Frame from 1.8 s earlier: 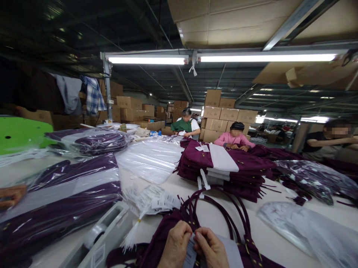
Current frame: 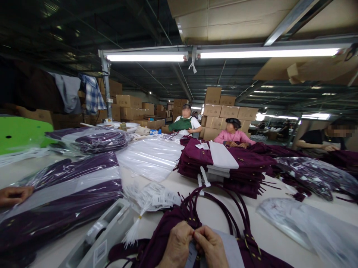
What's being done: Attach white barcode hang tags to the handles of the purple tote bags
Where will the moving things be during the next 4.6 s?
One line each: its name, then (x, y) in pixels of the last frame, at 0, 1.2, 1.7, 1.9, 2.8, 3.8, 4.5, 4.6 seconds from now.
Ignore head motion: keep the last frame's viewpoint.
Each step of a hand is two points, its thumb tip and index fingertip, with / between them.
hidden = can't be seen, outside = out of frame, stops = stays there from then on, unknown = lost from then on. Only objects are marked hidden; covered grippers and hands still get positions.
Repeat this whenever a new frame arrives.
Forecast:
grey rectangular hang tag: (191, 255) (194, 238) (194, 238) (192, 238) hidden outside stops
left hand: (189, 234)/(192, 243) (166, 240)/(169, 229) (164, 231)/(170, 229) (170, 226)/(176, 224) (186, 233)/(192, 231) (190, 236)/(191, 225) (177, 238)/(184, 232) (177, 237)/(184, 232)
right hand: (194, 232)/(196, 240) (185, 267)/(181, 230) (182, 265)/(178, 227) (181, 253)/(177, 240) (190, 207)/(193, 210) (194, 204)/(195, 202) outside outside

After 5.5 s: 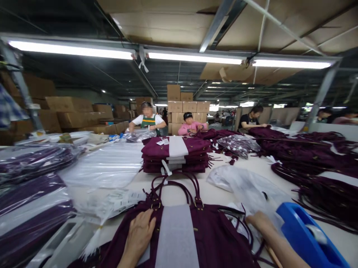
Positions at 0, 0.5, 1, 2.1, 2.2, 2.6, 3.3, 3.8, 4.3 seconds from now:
white barcode hang tag: hidden hidden (260, 219) (244, 214) (237, 214) (210, 251) outside outside outside
left hand: (151, 219)/(153, 211) (144, 225)/(154, 218) (145, 224)/(154, 218) (152, 217)/(152, 208) (153, 215)/(153, 206) (192, 230)/(196, 230) outside outside outside

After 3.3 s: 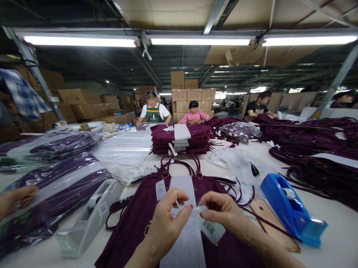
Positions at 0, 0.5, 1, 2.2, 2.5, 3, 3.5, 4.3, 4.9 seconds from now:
white barcode hang tag: (211, 226) (212, 239) (214, 243) (199, 253) (186, 237) (187, 209) (187, 194) (184, 187) (184, 188)
left hand: (189, 206)/(190, 205) (188, 219)/(192, 228) (169, 200)/(170, 206) (165, 202)/(161, 200) (173, 199)/(170, 197) (164, 173)/(164, 171) (166, 176)/(162, 173) (167, 177)/(164, 176) (167, 179)/(166, 177)
right hand: (203, 215)/(202, 210) (200, 223)/(202, 219) (201, 228)/(202, 223) (208, 258)/(209, 257) (190, 217)/(189, 207) (170, 176)/(172, 181) (169, 175)/(171, 180) (169, 178)/(171, 179) (171, 178)/(170, 178)

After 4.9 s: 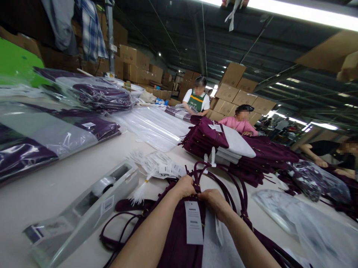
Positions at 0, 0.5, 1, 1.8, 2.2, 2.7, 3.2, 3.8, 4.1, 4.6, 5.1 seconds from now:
white barcode hang tag: (219, 229) (212, 236) (211, 236) (210, 237) (209, 237) (208, 237) (206, 238) (210, 223) (203, 214) (198, 209) (199, 208)
left hand: (194, 194)/(194, 191) (191, 191)/(194, 191) (188, 192)/(196, 192) (190, 192)/(195, 191) (191, 192)/(195, 192) (190, 191)/(197, 192) (190, 188)/(192, 188) (188, 178)/(190, 181) (186, 174)/(187, 177) (185, 171)/(185, 176) (190, 182)/(190, 177)
right hand: (200, 197)/(201, 199) (198, 193)/(195, 197) (196, 194)/(193, 199) (196, 193)/(194, 199) (198, 195)/(194, 194) (198, 197)/(193, 199) (198, 197)/(193, 198) (199, 199)/(196, 194) (197, 186)/(196, 189) (192, 182)/(189, 183) (193, 182)/(190, 183)

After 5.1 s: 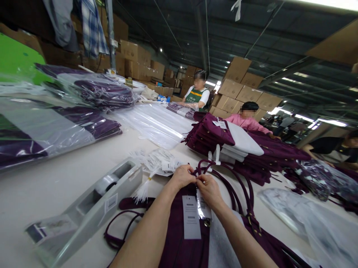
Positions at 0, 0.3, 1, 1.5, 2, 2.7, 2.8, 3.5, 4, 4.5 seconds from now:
white barcode hang tag: (204, 206) (204, 207) (193, 207) (193, 199) (197, 199) (197, 197) (195, 196) (189, 189) (191, 193) (180, 187)
left hand: (194, 180)/(195, 175) (194, 179)/(195, 180) (197, 192)/(195, 194) (190, 190)/(189, 192) (194, 197)/(190, 198) (193, 203)/(189, 198) (192, 200)/(188, 197) (192, 190)/(191, 191) (193, 192)/(191, 189) (175, 186)/(179, 180)
right hand: (198, 180)/(195, 181) (197, 180)/(197, 183) (196, 198)/(205, 194) (194, 197)/(198, 191) (194, 195)/(202, 188) (194, 199)/(201, 198) (195, 197)/(202, 197) (192, 186)/(191, 191) (199, 190)/(197, 193) (208, 186)/(206, 189)

